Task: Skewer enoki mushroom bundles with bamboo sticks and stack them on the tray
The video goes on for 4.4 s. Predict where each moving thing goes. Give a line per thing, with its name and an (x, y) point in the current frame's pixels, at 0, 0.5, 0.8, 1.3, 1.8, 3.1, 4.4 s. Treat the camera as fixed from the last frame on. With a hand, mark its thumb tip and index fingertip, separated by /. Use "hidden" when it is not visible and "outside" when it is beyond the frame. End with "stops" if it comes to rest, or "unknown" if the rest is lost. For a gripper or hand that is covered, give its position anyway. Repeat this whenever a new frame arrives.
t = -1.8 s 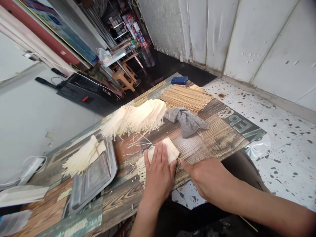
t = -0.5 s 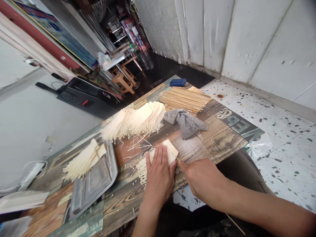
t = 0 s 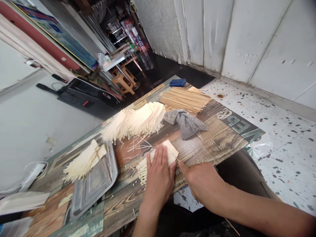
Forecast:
enoki mushroom bundle: (159, 159) (159, 158) (159, 158) (159, 159) (159, 158) (159, 159) (38, 201)
bamboo skewer: (205, 193) (202, 191) (206, 190) (208, 190) (205, 191) (197, 185) (88, 199)
right hand: (190, 176)/(181, 163) (190, 174)/(179, 161) (190, 172)/(181, 162) (188, 171)/(182, 167) (187, 171)/(180, 164) (189, 176)/(182, 166) (86, 189)/(90, 187)

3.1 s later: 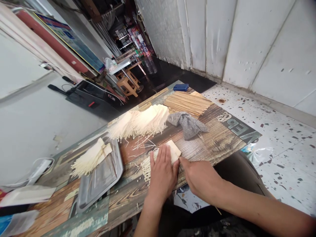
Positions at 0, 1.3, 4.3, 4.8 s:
enoki mushroom bundle: (162, 157) (57, 187) hidden hidden
bamboo skewer: (197, 182) (99, 189) hidden hidden
left hand: (176, 161)/(170, 147) (98, 209)/(62, 210) (117, 158)/(112, 156) (115, 157)/(112, 157)
right hand: (190, 174)/(184, 164) (98, 180)/(101, 179) (164, 168)/(164, 171) (165, 168)/(163, 170)

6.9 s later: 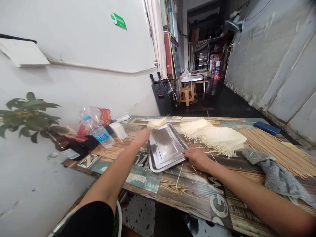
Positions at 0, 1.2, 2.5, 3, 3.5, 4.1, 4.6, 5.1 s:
stack of skewered enoki bundles: (157, 123) (163, 132) stops
enoki mushroom bundle: hidden hidden (221, 134) (215, 134) (251, 203) (242, 189) (261, 198) (239, 189)
bamboo skewer: hidden hidden hidden (291, 148) outside outside outside outside
left hand: (151, 136)/(150, 132) (162, 141)/(159, 138) (227, 134)/(223, 130) (215, 130)/(211, 129) outside/(280, 214) (255, 196)/(246, 173) (275, 219)/(265, 203) (256, 200)/(245, 173)
right hand: (185, 161)/(184, 157) (206, 170)/(206, 173) unknown

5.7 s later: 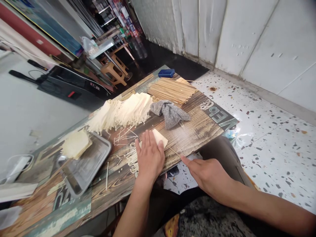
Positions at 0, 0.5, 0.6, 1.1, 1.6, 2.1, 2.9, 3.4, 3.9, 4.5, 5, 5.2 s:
bamboo skewer: (182, 157) (181, 157) (181, 157) (181, 156) (181, 157) (179, 156) (177, 154) (181, 159) (180, 159) (178, 157) (176, 155) (176, 155)
right hand: (191, 168)/(181, 158) (191, 167)/(181, 158) (191, 167)/(181, 158) (191, 168)/(181, 158) (191, 167)/(181, 158) (188, 168)/(179, 157) (186, 166)/(176, 154) (192, 170)/(181, 159) (192, 173)/(181, 160) (189, 170)/(176, 159) (187, 166)/(176, 156) (185, 166)/(175, 155)

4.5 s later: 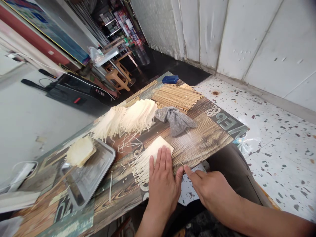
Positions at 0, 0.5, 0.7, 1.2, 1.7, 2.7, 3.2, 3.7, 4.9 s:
left hand: (180, 167)/(171, 148) (179, 167)/(171, 149) (179, 167)/(171, 149) (173, 160)/(159, 142) (176, 160)/(162, 142) (178, 161)/(163, 142) (176, 160)/(163, 142) (174, 159)/(161, 141) unknown
right hand: (198, 181)/(183, 168) (195, 177)/(182, 165) (193, 176)/(182, 164) (199, 181)/(186, 166) (200, 185)/(185, 169) (196, 180)/(180, 164) (193, 177)/(178, 163) unknown

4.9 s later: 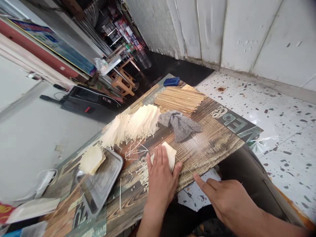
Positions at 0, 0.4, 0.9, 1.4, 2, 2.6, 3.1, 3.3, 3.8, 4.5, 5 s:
enoki mushroom bundle: hidden (159, 161) (159, 161) (159, 162) (141, 188) (71, 213) outside (29, 197) (48, 161) outside outside
bamboo skewer: (194, 176) (192, 173) (189, 170) (184, 166) (162, 196) (102, 231) (48, 216) (53, 189) (61, 155) (40, 230) outside
right hand: (213, 193)/(194, 176) (212, 191)/(192, 174) (209, 189)/(190, 171) (194, 177)/(184, 168) (171, 200)/(163, 201) outside (62, 221)/(68, 217) (55, 197)/(62, 189) (59, 165)/(64, 156) (52, 229)/(53, 225) (97, 214)/(96, 204)

